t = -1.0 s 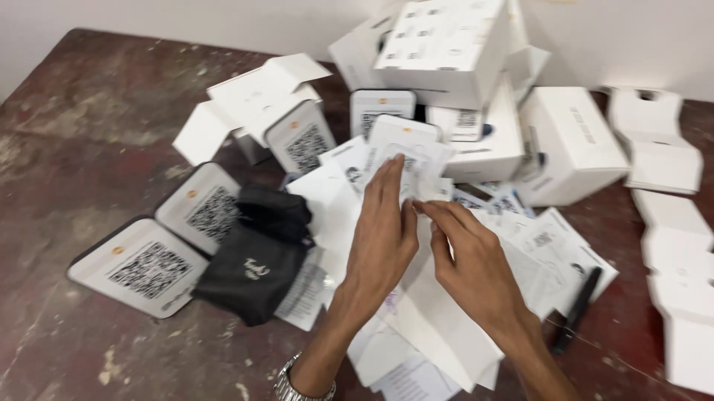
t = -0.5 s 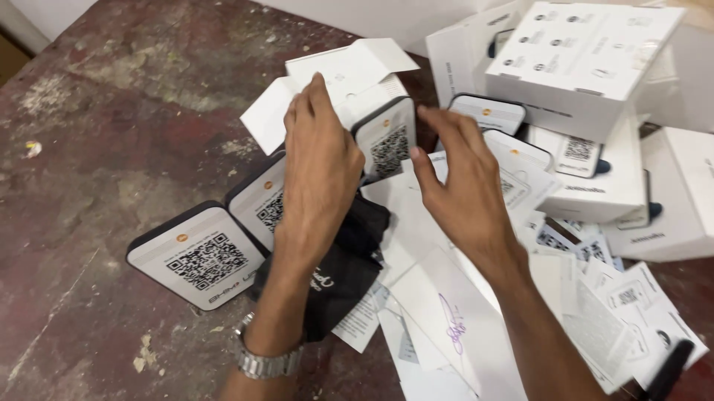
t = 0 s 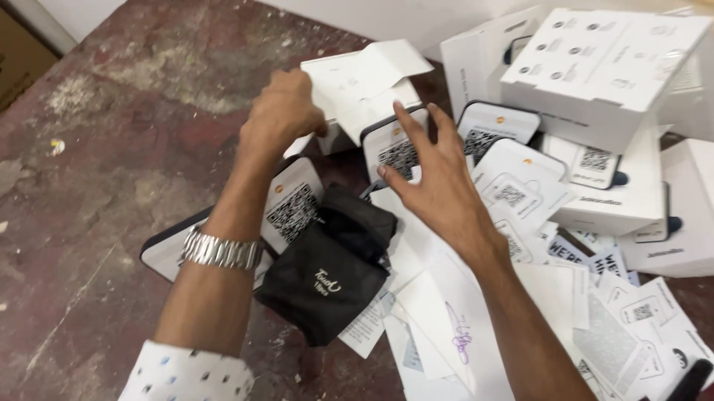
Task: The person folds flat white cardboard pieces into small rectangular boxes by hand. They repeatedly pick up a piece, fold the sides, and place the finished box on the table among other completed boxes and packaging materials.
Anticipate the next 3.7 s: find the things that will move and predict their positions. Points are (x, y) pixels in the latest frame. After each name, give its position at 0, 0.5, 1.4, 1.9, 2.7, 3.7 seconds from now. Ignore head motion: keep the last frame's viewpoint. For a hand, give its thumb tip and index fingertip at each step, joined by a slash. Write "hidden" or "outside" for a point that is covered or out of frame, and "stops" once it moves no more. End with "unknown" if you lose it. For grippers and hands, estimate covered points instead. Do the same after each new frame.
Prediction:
white die-cut cardboard insert with round hole: (353, 87) (564, 172) (671, 249) (582, 261) (586, 247) outside
left hand: (325, 134)/(297, 95) (558, 221)/(487, 121) (626, 235)/(612, 223) (589, 215)/(578, 205) (577, 215)/(580, 198) outside
right hand: (381, 170)/(398, 105) (637, 271)/(601, 221) (677, 306)/(667, 269) (713, 304)/(706, 264) (568, 339)/(637, 262) outside

